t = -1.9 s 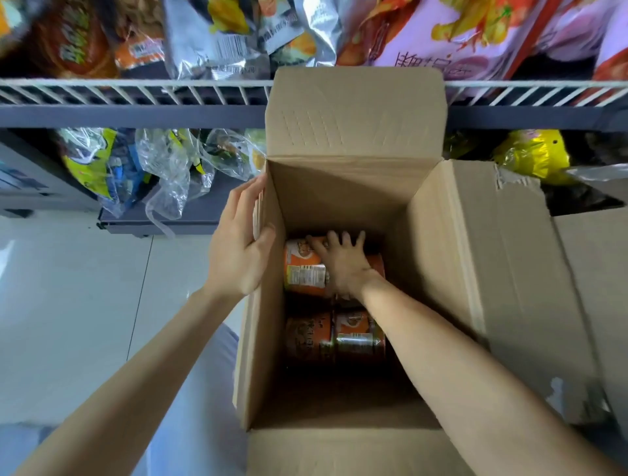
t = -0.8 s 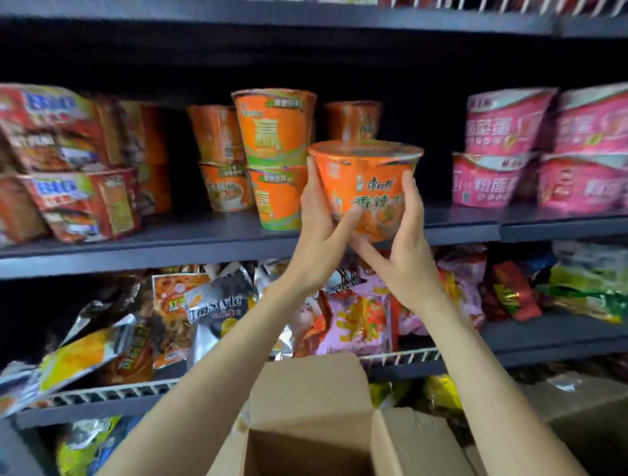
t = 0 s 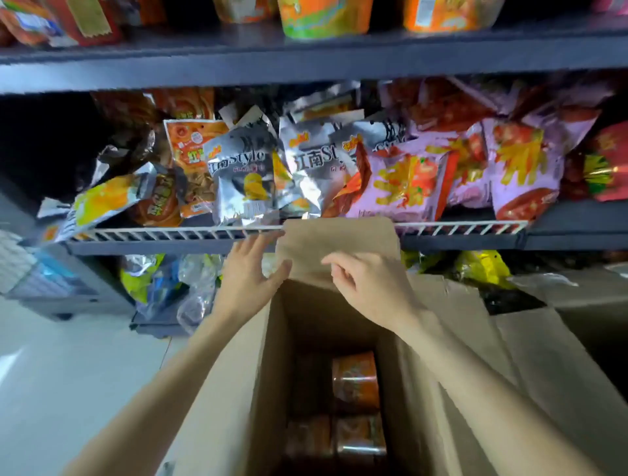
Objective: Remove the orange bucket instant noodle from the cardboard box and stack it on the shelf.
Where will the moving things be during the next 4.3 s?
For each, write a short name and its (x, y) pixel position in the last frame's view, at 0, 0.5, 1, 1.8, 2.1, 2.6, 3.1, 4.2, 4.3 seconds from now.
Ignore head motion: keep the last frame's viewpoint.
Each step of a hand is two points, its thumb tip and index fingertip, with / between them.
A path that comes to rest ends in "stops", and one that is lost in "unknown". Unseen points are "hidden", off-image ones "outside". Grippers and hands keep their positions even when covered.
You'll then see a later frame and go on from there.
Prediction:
orange noodle bucket: (355, 381) (348, 387) (346, 380) (361, 229) (392, 122) outside outside stops
left hand: (289, 260)/(283, 236) (270, 320)/(282, 284) (270, 319)/(281, 283) (327, 220)/(356, 222) (405, 159)/(348, 106) outside outside (268, 321)/(269, 292) (267, 320)/(269, 292)
right hand: (336, 262)/(322, 261) (336, 367)/(330, 348) (349, 388)/(336, 347) (395, 255)/(365, 220) (454, 167)/(467, 96) outside outside (326, 452)/(314, 397) (329, 432)/(319, 385)

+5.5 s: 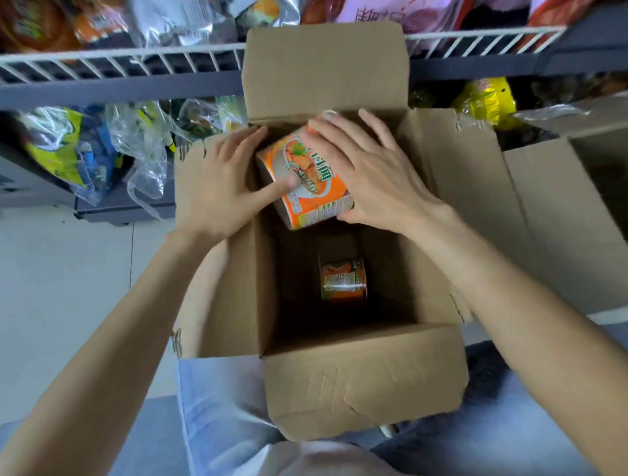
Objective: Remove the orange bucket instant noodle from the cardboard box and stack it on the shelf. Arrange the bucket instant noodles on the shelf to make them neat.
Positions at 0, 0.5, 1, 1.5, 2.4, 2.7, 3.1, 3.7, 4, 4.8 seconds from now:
orange noodle bucket with green label: (309, 179) (273, 94) (192, 156) (202, 186) (240, 31) outside outside hidden hidden outside
orange noodle bucket with green label: (343, 280) (343, 280) (343, 280) (340, 276) outside hidden hidden hidden hidden hidden
left hand: (295, 179)/(266, 131) (282, 142)/(218, 85) (185, 193)/(155, 167) (209, 211)/(173, 192) (277, 94)/outside outside unknown
right hand: (334, 205)/(311, 127) (365, 143)/(384, 72) (319, 254)/(310, 234) (345, 296)/(323, 255) outside unknown

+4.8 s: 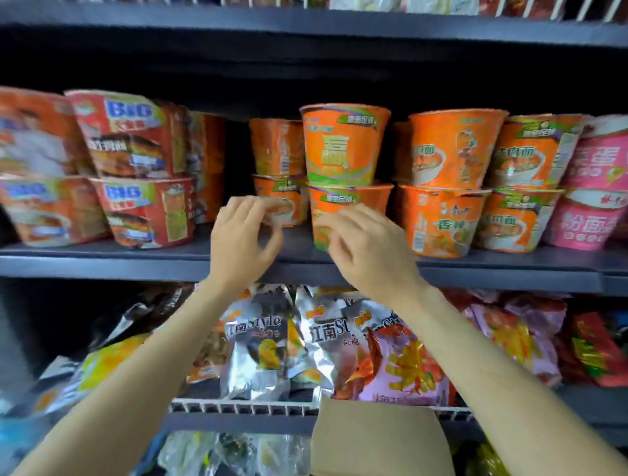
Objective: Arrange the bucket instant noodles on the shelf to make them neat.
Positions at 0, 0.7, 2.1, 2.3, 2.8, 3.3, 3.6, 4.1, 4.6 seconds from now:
orange noodle bucket: (278, 147) (265, 146) (252, 142) (253, 142) (254, 145) (251, 146) (251, 146) (247, 147) (225, 143)
orange noodle bucket: (282, 200) (268, 201) (256, 198) (257, 198) (256, 198) (252, 198) (251, 198) (249, 197) (225, 194)
left hand: (276, 220)/(277, 205) (255, 193)/(256, 170) (250, 194)/(223, 150) (249, 193)/(232, 149) (245, 196)/(236, 156) (241, 192)/(233, 163) (242, 199)/(226, 164) (241, 191)/(238, 170) (326, 189)/(306, 165)
right hand: (336, 230)/(318, 222) (274, 189)/(271, 163) (252, 138)/(290, 126) (240, 154)/(293, 127) (243, 165)/(288, 133) (248, 157)/(285, 133) (255, 157)/(286, 132) (254, 160)/(271, 132) (387, 203)/(401, 188)

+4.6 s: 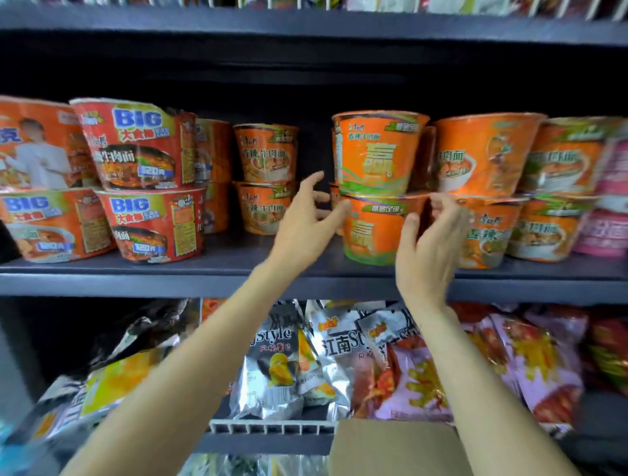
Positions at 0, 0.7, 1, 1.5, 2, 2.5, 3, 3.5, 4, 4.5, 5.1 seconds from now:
orange noodle bucket with green stripe: (378, 153) (297, 150) (266, 150) (252, 148) stops
orange noodle bucket with green stripe: (381, 230) (295, 229) (264, 226) (252, 220) stops
orange noodle bucket: (347, 157) (347, 157) (347, 157) (347, 157) (347, 157) (347, 157) (347, 157) (359, 155) (335, 153) (333, 152) (338, 152)
orange noodle bucket: (345, 207) (345, 207) (345, 207) (345, 207) (345, 207) (345, 207) (345, 207) (353, 211) (333, 210) stops
left hand: (350, 200)/(326, 175) (276, 204)/(226, 156) (231, 202)/(212, 183) (271, 232)/(209, 193) (268, 235)/(208, 195) (267, 233)/(209, 192) (266, 235)/(205, 191) (270, 234)/(205, 186) stops
right hand: (416, 215)/(430, 199) (327, 225)/(347, 189) (273, 233)/(285, 190) (253, 205)/(287, 171) (232, 168)/(287, 128) (237, 164)/(301, 118) (279, 171)/(313, 134) (343, 203)/(371, 176) (335, 194)/(356, 183) (322, 167)/(370, 137) (320, 175)/(369, 145)

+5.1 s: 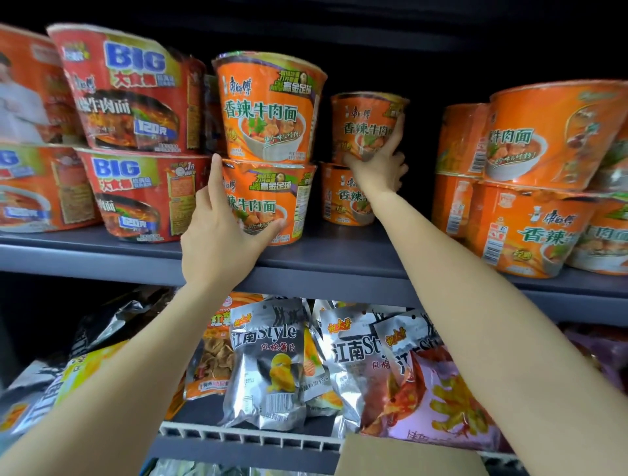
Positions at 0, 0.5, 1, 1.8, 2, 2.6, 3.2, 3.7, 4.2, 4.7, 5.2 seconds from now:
orange noodle bucket: (530, 230) (530, 230) (530, 230) (520, 230) (470, 222) (361, 213) (364, 211) (373, 212) stops
orange noodle bucket: (551, 135) (551, 135) (551, 135) (557, 135) (494, 122) (380, 123) (383, 123) (375, 126) (386, 127) (376, 123) (376, 124)
orange noodle bucket: (366, 129) (364, 129) (364, 129) (378, 125) (378, 125) hidden hidden hidden hidden hidden hidden
orange noodle bucket: (347, 195) (347, 195) (349, 195) (366, 196) (366, 196) hidden hidden hidden hidden hidden hidden
orange noodle bucket: (463, 139) (463, 139) (463, 139) (463, 139) (463, 139) (463, 139) (463, 139) (463, 139) (463, 139) (463, 139) (479, 141)
orange noodle bucket: (452, 204) (452, 204) (452, 204) (452, 204) (452, 204) (452, 204) (452, 204) (452, 204) (452, 204) (452, 204) (468, 208)
left hand: (284, 216)/(212, 153) (283, 216)/(212, 153) (283, 216)/(213, 154) (285, 217)/(215, 155) (284, 217)/(214, 156) (279, 215)/(209, 155) (286, 219)/(220, 155) (403, 221)/(334, 155) (395, 226)/(337, 160) (393, 226)/(334, 161) (384, 224)/(361, 166)
right hand: (343, 154)/(403, 122) (341, 155)/(401, 125) (343, 176)/(391, 139) (497, 227)/(580, 183) (442, 225)/(517, 175) (355, 221)/(399, 162) (346, 219)/(415, 156) (381, 145)/(450, 106) (367, 144)/(441, 115) (391, 160)/(452, 120) (475, 208)/(519, 158)

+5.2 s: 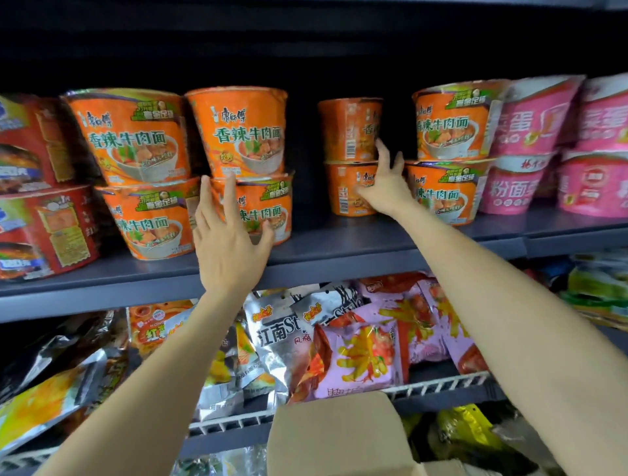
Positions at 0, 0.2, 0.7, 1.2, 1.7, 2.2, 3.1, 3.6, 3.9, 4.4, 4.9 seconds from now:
orange noodle bucket with green label: (448, 191) (448, 191) (448, 191) (448, 191) (448, 191) (448, 191) (444, 190) (360, 204) (349, 200) stops
orange noodle bucket with green label: (457, 121) (457, 121) (457, 121) (457, 121) (457, 121) (457, 121) (458, 121) (358, 128) (348, 128) (348, 128) (335, 129)
orange noodle bucket: (351, 130) (357, 130) (337, 131) (332, 129) (332, 128) (330, 129) (386, 115) (386, 115) hidden hidden hidden
orange noodle bucket: (353, 188) (355, 187) (324, 187) (319, 189) (319, 189) (320, 188) (370, 179) (370, 179) hidden hidden hidden
left hand: (264, 220)/(228, 173) (261, 220)/(228, 174) (257, 221)/(228, 171) (256, 222)/(229, 174) (254, 224)/(228, 175) (254, 223)/(229, 175) stops
right hand: (352, 189)/(378, 141) (346, 189)/(365, 158) (320, 188)/(338, 153) (304, 144)/(352, 114) (316, 151)/(354, 119) (305, 174)/(352, 130) (424, 187)/(490, 135) (365, 207)/(395, 150) (350, 200)/(385, 143) (352, 189)/(389, 142) (317, 139)/(381, 77)

